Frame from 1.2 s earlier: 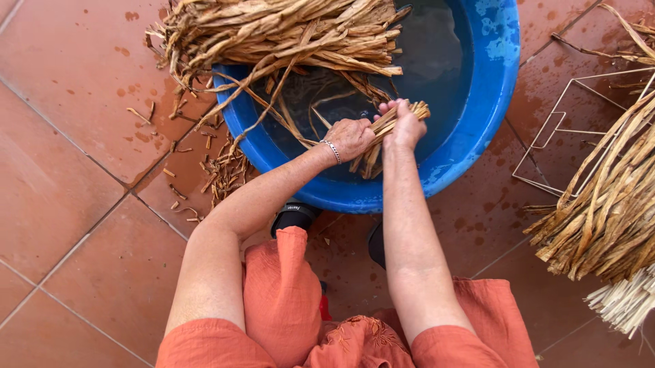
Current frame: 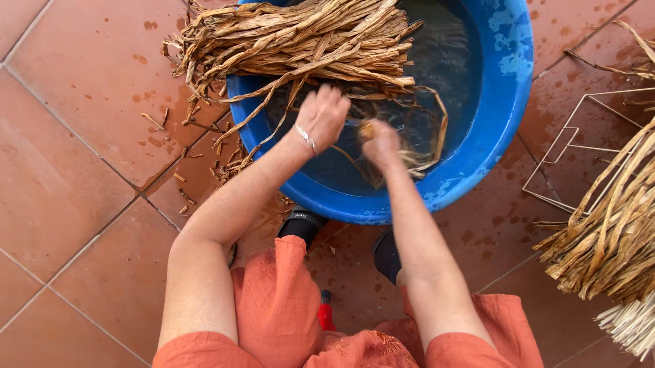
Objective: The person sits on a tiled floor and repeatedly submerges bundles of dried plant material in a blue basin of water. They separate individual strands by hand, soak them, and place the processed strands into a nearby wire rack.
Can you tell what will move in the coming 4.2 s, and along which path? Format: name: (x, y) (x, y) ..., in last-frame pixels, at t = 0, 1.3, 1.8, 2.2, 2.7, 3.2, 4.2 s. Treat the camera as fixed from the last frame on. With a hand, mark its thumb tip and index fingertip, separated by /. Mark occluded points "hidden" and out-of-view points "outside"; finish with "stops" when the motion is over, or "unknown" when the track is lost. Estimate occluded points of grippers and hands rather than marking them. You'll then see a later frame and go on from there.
small bundle of tan plant strands: (394, 155) (382, 151) (387, 113) (422, 76) (408, 71) (423, 109) (500, 141)
left hand: (337, 114)/(338, 110) (366, 121)/(370, 121) (407, 69)/(412, 65) (473, 4)/outside outside/(439, 7) (434, 97)/(429, 101) (375, 194)/(374, 201)
right hand: (369, 130)/(367, 120) (383, 121)/(383, 117) (409, 56)/(412, 55) outside outside (453, 45)/(455, 50) (595, 98)/(587, 98)

